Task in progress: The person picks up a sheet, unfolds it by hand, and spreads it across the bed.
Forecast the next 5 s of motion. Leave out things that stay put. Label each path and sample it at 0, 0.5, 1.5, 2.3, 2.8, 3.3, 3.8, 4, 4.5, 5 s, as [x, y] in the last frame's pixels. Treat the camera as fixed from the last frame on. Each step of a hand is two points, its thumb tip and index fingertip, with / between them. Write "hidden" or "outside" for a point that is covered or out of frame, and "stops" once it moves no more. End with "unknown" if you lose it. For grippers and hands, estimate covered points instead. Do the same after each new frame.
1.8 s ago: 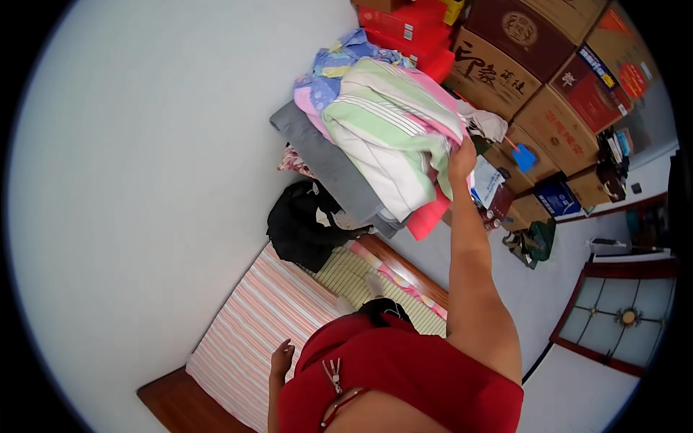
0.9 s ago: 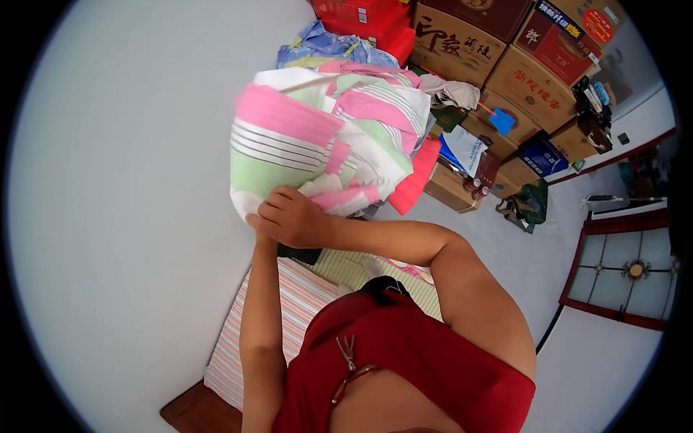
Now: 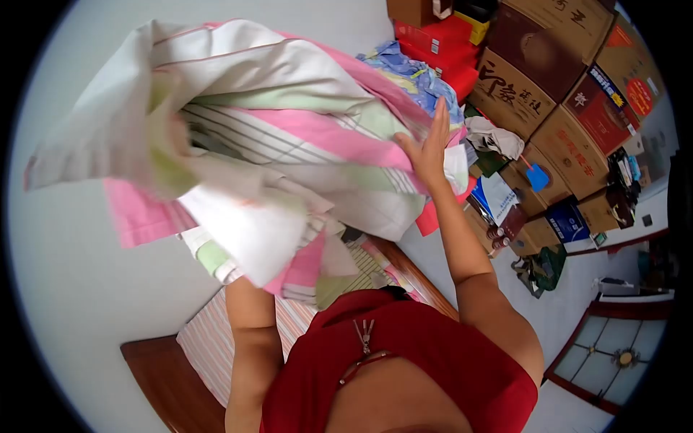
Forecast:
pink, green and white striped sheet: [254, 152] [193, 257] [289, 398] [284, 413] [298, 421] [321, 404] [327, 399] [335, 397] [340, 387] [378, 369]
left hand: [241, 182]/[240, 179] [176, 330]/[179, 325] [281, 400]/[279, 395] [233, 425]/[237, 410] [243, 402]/[254, 386] [310, 408]/[311, 394] [294, 398]/[293, 392] [283, 408]/[281, 401] [282, 428]/[262, 431] [365, 432]/outside
right hand: [398, 134]/[440, 101] [303, 204]/[304, 204] [223, 390]/[225, 387] [320, 404]/[302, 385] [294, 429]/[282, 419] [306, 387]/[304, 389] [322, 389]/[321, 385] [354, 359]/[349, 356] [411, 271]/[409, 268] [459, 309]/[450, 285]

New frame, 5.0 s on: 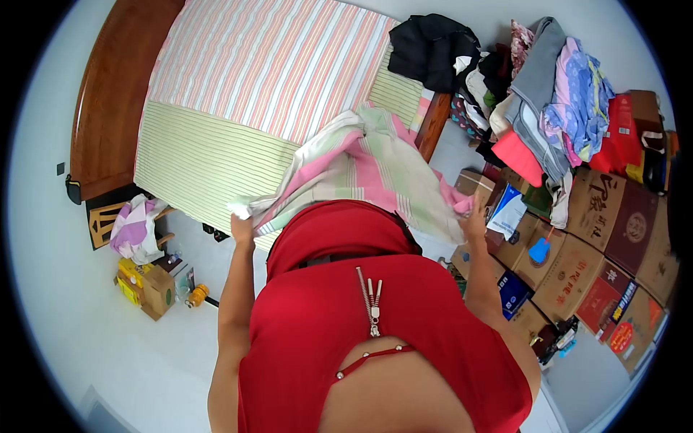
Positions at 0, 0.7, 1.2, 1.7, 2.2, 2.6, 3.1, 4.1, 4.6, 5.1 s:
pink, green and white striped sheet: [357, 168] [319, 150] [172, 158] [276, 149] [284, 165] [286, 160] [280, 153] [301, 172] [310, 173] [319, 188]
left hand: [251, 215]/[241, 208] [187, 60]/[184, 53] [69, 169]/[70, 165] [183, 196]/[183, 194] [212, 213]/[209, 210] [226, 208]/[226, 202] [258, 224]/[260, 213] [272, 166]/[292, 168] [286, 177]/[286, 166] [291, 161]/[293, 161]
right hand: [461, 218]/[482, 196] [509, 106]/[509, 108] [588, 189]/[589, 173] [424, 206]/[433, 198] [399, 213]/[411, 203] [388, 224]/[396, 212] [257, 189]/[269, 183] [278, 246]/[279, 241] [301, 237]/[300, 233] [371, 203]/[359, 205]

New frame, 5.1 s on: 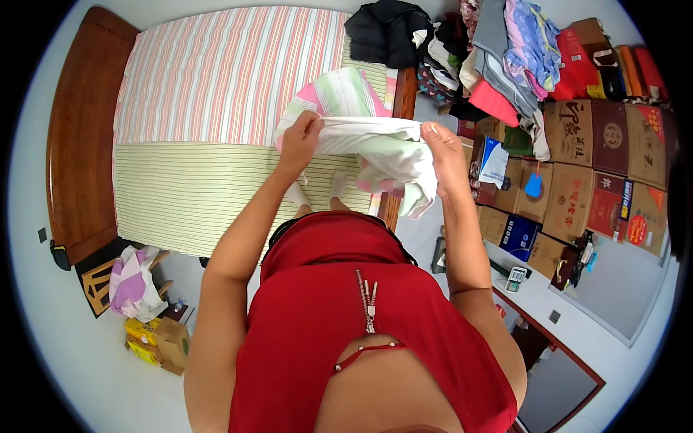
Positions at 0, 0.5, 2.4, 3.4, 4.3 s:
pink, green and white striped sheet: [363, 135] [406, 134] hidden [290, 104] [329, 61]
left hand: [320, 125]/[320, 125] [307, 79]/[307, 76] unknown
right hand: [425, 125]/[413, 132] [526, 117]/[513, 121] unknown

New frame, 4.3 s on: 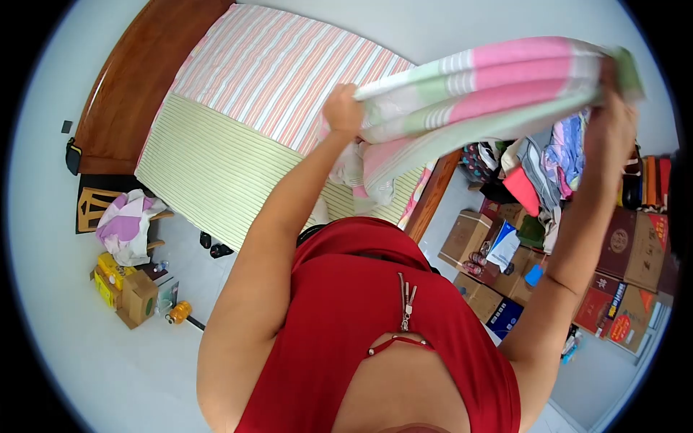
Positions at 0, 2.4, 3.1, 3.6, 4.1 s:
pink, green and white striped sheet: [444, 108] hidden [329, 146] [361, 162] [368, 152]

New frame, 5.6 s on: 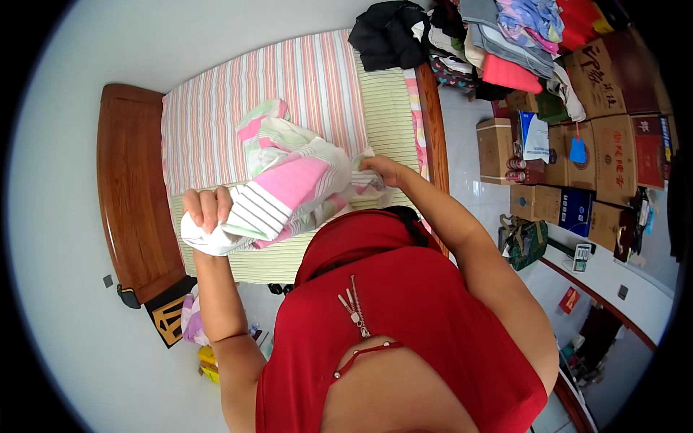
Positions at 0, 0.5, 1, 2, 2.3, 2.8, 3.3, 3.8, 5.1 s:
pink, green and white striped sheet: [292, 182] [295, 187] [292, 180] [311, 136] [291, 156] [290, 153] [297, 153] [286, 154] [304, 141]
left hand: [195, 204]/[198, 223] [177, 204]/[182, 220] [186, 205]/[189, 223] [232, 199]/[235, 195] [297, 171]/[302, 162] [316, 155]/[331, 156] [248, 145]/[258, 144] [288, 147]/[299, 147] [294, 171]/[304, 171]
right hand: [359, 166]/[352, 168] [375, 178]/[365, 182] [378, 181]/[363, 178] [368, 93]/[361, 80] [329, 171]/[321, 167] [335, 171]/[323, 161] [347, 137]/[344, 129] [303, 167]/[308, 154] [306, 174]/[315, 167]

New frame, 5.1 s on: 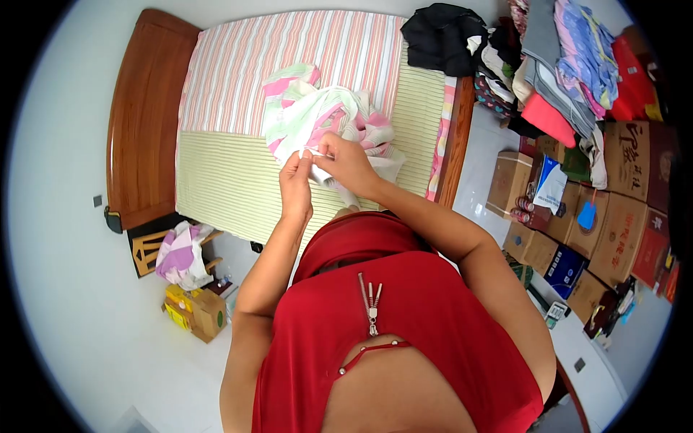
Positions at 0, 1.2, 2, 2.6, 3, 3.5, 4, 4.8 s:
pink, green and white striped sheet: [325, 124] [251, 171] [196, 262] [180, 290] [172, 292] [98, 283] [107, 232] [247, 159]
left hand: [306, 152]/[316, 154] [152, 281]/[164, 277] [96, 375]/[100, 374] [126, 411]/[134, 413] [128, 419]/[133, 415] [73, 331]/[70, 318] [68, 330]/[63, 317] [222, 215]/[222, 207]
right hand: [317, 159]/[328, 154] [364, 139]/[362, 137] [254, 270]/[255, 269] [212, 256]/[211, 256] [200, 219]/[201, 216] unknown

